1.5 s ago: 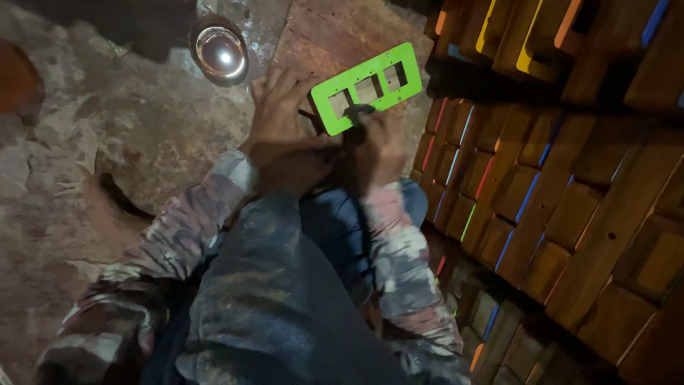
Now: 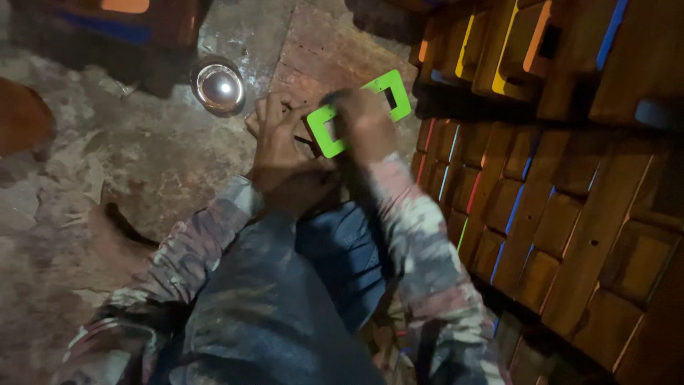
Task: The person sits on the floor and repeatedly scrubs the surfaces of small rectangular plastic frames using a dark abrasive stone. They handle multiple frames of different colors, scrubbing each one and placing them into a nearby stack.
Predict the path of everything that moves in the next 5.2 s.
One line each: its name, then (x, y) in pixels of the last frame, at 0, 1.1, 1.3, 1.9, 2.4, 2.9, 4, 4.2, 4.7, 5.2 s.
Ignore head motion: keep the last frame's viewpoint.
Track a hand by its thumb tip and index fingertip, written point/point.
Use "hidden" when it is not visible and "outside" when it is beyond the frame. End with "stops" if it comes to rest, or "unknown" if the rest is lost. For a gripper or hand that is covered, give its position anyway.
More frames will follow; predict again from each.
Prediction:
green three-slot frame: (359, 113) (356, 112) (359, 113) (362, 113) (356, 118) (398, 3) hidden hidden hidden outside
dark abrasive stone: (335, 101) (397, 81) (402, 96) (379, 211) (375, 201) (367, 198) stops
left hand: (334, 159)/(313, 106) (327, 155)/(311, 107) (328, 157)/(311, 106) (333, 145)/(364, 100) (362, 111)/(377, 98) (347, 135)/(347, 129) (319, 169)/(323, 149) (321, 169)/(323, 148) (322, 171)/(351, 157) (328, 170)/(341, 156)
right hand: (356, 107)/(348, 91) (409, 88)/(405, 70) (411, 108)/(406, 87) (382, 210)/(378, 201) (378, 200)/(377, 191) (372, 201)/(380, 182) (376, 204)/(381, 180) (372, 197)/(382, 177) (370, 192)/(371, 179) (371, 197)/(376, 179)

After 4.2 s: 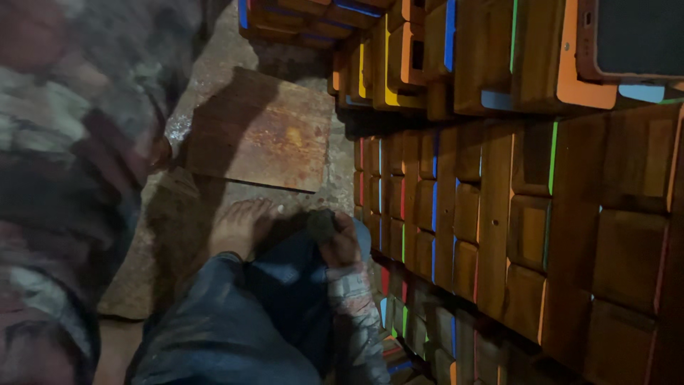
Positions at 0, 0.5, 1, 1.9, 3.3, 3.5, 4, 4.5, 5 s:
dark abrasive stone: (321, 225) (320, 224) (322, 223) (338, 223) (303, 168) (251, 193) (271, 176) (268, 183) (331, 138)
left hand: (272, 206)/(271, 186) (273, 208)/(297, 189) (280, 205)/(291, 190) unknown
right hand: (327, 223)/(332, 202) (324, 219)/(323, 206) (327, 223)/(328, 205) (338, 225)/(337, 208) (289, 187)/(287, 175) (279, 198)/(273, 182) (295, 184)/(284, 172) (296, 178)/(293, 166) (341, 146)/(337, 129)

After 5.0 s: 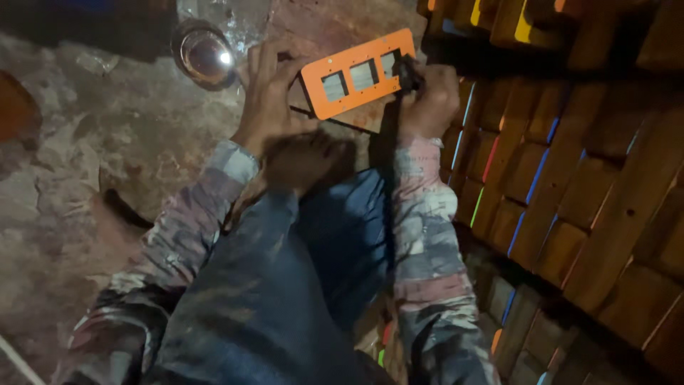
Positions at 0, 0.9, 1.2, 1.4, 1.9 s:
dark abrasive stone: (406, 73) (339, 56) (299, 79) (310, 89) (418, 102)
left hand: (318, 123)/(312, 58) (320, 121)/(308, 60) (318, 117)/(308, 62) (318, 109)/(308, 61) (322, 117)/(307, 61)
right hand: (415, 84)/(417, 62) (344, 68)/(335, 48) (327, 82)/(318, 63) (326, 100)/(319, 84) (418, 120)/(416, 99)

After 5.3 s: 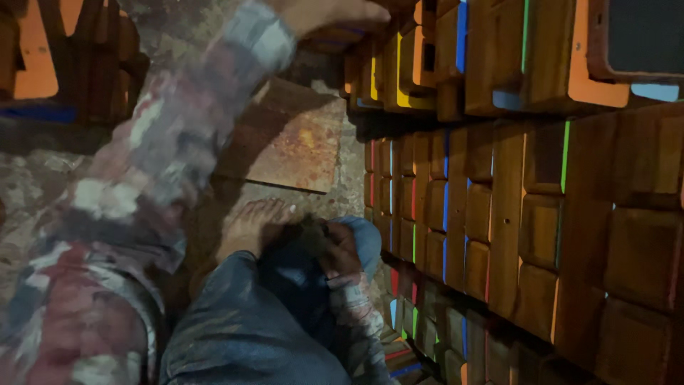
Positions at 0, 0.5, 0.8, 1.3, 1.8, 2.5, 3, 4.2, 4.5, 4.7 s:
light blue three-slot frame: hidden hidden hidden (248, 108) (297, 149) stops
dark abrasive stone: (312, 235) (332, 236) (330, 235) (329, 240) (349, 200) (314, 165) (271, 186) (270, 183) (265, 139) (329, 112)
right hand: (320, 231)/(318, 216) (339, 231)/(335, 218) (336, 232)/(333, 220) (335, 236)/(330, 226) (358, 209)/(359, 201) (328, 174)/(317, 161) (298, 190)/(284, 170) (274, 190)/(263, 179) (277, 149)/(267, 136) (331, 122)/(321, 108)

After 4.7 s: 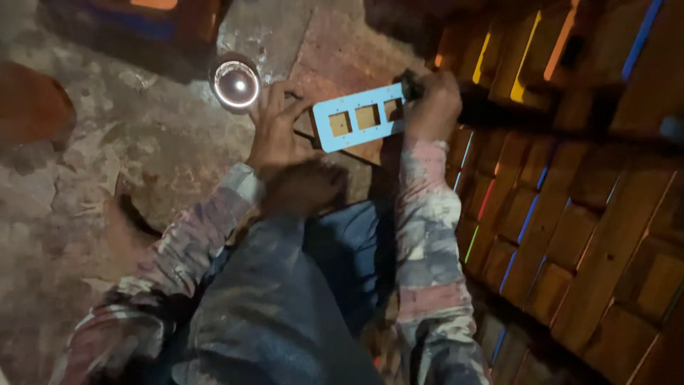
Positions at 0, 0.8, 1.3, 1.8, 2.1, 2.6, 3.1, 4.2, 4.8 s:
light blue three-slot frame: (366, 117) (366, 115) (366, 116) (361, 127) (359, 130) (381, 76) outside outside outside
dark abrasive stone: (408, 83) (392, 133) (317, 153) (398, 223) (400, 223) (398, 225) (398, 225) (406, 228) (408, 229)
left hand: (328, 152)/(318, 101) (319, 153)/(310, 104) (318, 152)/(312, 105) (330, 178)/(313, 136) (340, 156)/(344, 110) (359, 130)/(357, 78) (344, 173)/(336, 168) stops
right hand: (407, 94)/(402, 76) (396, 147)/(390, 132) (335, 169)/(326, 151) (403, 226)/(406, 210) (410, 227)/(410, 211) (402, 224)/(404, 205) (403, 224)/(406, 206) (407, 223)/(409, 204) (410, 225)/(411, 207)

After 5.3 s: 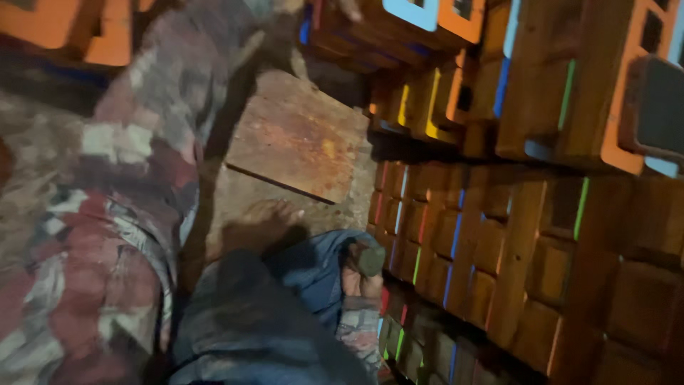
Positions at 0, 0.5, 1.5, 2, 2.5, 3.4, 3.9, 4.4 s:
orange three-slot frame: hidden hidden (173, 113) (313, 159) stops
dark abrasive stone: (369, 260) (379, 256) (371, 261) (371, 262) (361, 171) (288, 184) (265, 176) (276, 150)
right hand: (369, 257)/(368, 241) (377, 257)/(377, 244) (374, 262)/(374, 242) (369, 260)/(371, 241) (371, 186)/(368, 172) (313, 196)/(305, 181) (275, 190)/(270, 177) (301, 159)/(293, 144)

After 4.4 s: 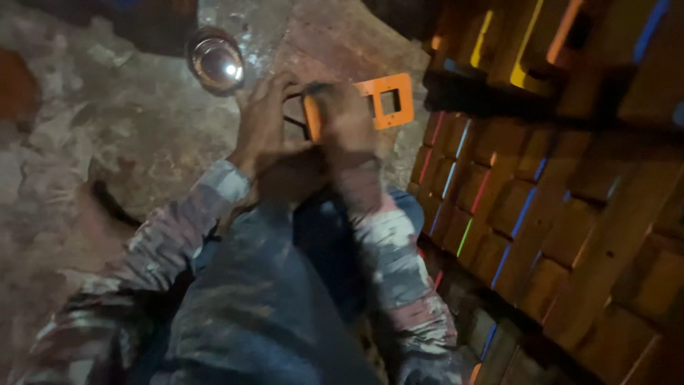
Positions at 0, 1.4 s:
dark abrasive stone: (315, 92) (403, 124)
left hand: (313, 141)/(293, 74) (312, 146)/(304, 93)
right hand: (343, 104)/(335, 85) (401, 136)/(396, 120)

